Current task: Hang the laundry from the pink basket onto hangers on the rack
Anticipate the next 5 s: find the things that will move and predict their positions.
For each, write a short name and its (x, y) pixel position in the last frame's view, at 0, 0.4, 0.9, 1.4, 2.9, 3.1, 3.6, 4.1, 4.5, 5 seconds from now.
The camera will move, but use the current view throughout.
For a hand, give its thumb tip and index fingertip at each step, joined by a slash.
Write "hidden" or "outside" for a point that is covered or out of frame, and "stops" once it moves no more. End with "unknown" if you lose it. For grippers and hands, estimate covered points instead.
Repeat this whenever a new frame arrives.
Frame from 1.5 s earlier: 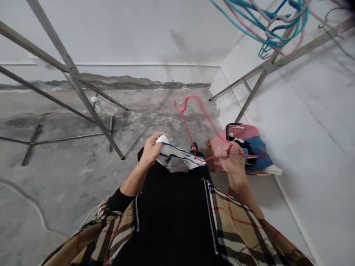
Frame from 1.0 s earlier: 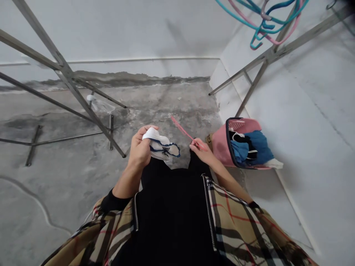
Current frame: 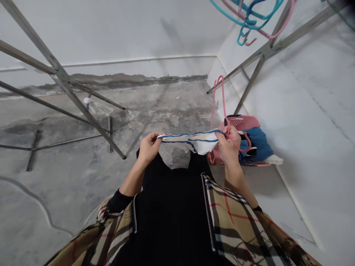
white top with blue trim: (191, 141) (182, 144) (167, 146) (164, 140) (175, 147) (178, 144) (185, 140) (180, 145) (181, 140) (186, 143)
coral-pink hanger: (223, 124) (218, 133) (213, 149) (191, 151) (182, 130) (178, 130) (179, 134) (176, 135) (174, 131) (195, 125)
left hand: (163, 138)/(163, 136) (163, 135)/(161, 138) (158, 133)/(162, 132) (176, 147)/(175, 150) (159, 136)/(159, 134) (154, 136)/(154, 133) (154, 140)/(156, 135) (155, 140)/(155, 137) (148, 133)/(149, 128) (142, 132)/(143, 130)
right hand: (217, 133)/(223, 135) (216, 134)/(221, 135) (224, 147)/(218, 154) (191, 146)/(188, 154) (196, 128)/(194, 130) (204, 130)/(205, 131) (214, 128)/(214, 126) (207, 138)/(206, 130) (209, 136)/(204, 135) (227, 134)/(222, 132)

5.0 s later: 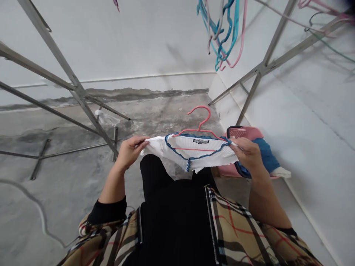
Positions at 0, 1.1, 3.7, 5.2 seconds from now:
white top with blue trim: (190, 153) (143, 141) hidden outside
coral-pink hanger: (199, 136) (158, 118) hidden hidden
black garment with white lace collar: (251, 152) (251, 152) (276, 136) (214, 142)
left hand: (148, 142)/(149, 139) (189, 145)/(185, 134) (207, 139)/(206, 138) (162, 108)/(171, 114)
right hand: (229, 144)/(225, 142) (188, 143)/(185, 133) (291, 134)/(291, 134) outside/(333, 69)

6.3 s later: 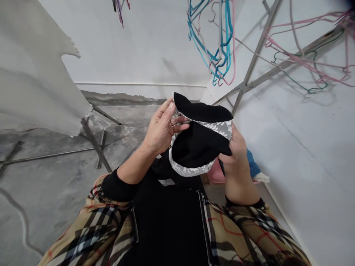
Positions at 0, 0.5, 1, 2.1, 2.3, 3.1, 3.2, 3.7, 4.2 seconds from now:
black garment with white lace collar: (200, 139) (205, 148) (203, 141) (173, 144) (178, 148) (204, 148) (203, 148) (203, 153) (204, 152)
left hand: (175, 102)/(178, 100) (194, 147)/(194, 131) (179, 130)/(178, 136) (175, 121)/(177, 125) (171, 128)/(173, 132) (184, 156)/(181, 152) (185, 156)/(183, 150) (182, 152)/(181, 156) (179, 154)/(178, 159)

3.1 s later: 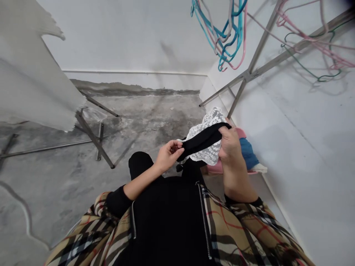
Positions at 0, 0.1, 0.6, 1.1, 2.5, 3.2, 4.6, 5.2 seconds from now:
black garment with white lace collar: (204, 140) (203, 140) (204, 146) (205, 145) (175, 134) (178, 138) (163, 149) (172, 140)
pale pink thin hanger: (294, 31) (294, 31) (294, 31) (294, 31) (294, 31) (294, 31) (326, 10) (229, 163)
left hand: (184, 149)/(180, 145) (184, 149)/(182, 142) (181, 145)/(180, 149) (178, 147)/(177, 152) (158, 97)/(153, 95) (157, 114)/(159, 109) (162, 115)/(162, 111) (171, 114)/(170, 109)
right hand: (215, 124)/(216, 116) (214, 125)/(216, 116) (217, 129)/(217, 120) (219, 130)/(219, 120) (210, 134)/(207, 126) (220, 128)/(212, 118) (311, 69)/(295, 72) (232, 169)/(220, 169)

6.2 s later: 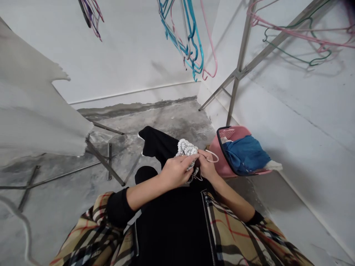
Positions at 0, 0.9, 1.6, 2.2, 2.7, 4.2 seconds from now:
black garment with white lace collar: (169, 149) (162, 149) (171, 152) (172, 155) (171, 154) (152, 141)
pale pink thin hanger: (204, 158) (193, 136) (173, 135) (169, 138) (166, 138) (140, 111)
left hand: (190, 165)/(198, 155) (156, 132)/(160, 125) (139, 137)/(138, 131) (142, 143)/(142, 139) (137, 141)/(140, 139) (163, 162)/(153, 142)
right hand: (194, 154)/(198, 161) (200, 156)/(201, 153) (211, 144)/(211, 140) (204, 158)/(197, 151) (200, 143)/(198, 141) (140, 134)/(143, 131)

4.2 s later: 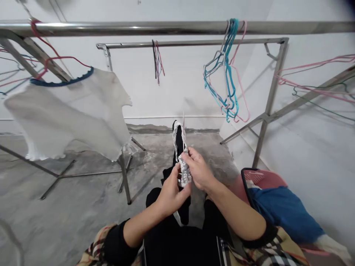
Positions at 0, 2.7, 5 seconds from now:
black garment with white lace collar: (180, 163) (147, 134) (147, 134)
blue garment: (286, 213) (295, 197) (216, 192)
left hand: (190, 184)/(184, 163) (212, 178)/(213, 176) (207, 170)/(210, 175)
right hand: (180, 153)/(180, 152) (320, 178)/(316, 181) (227, 196)/(221, 203)

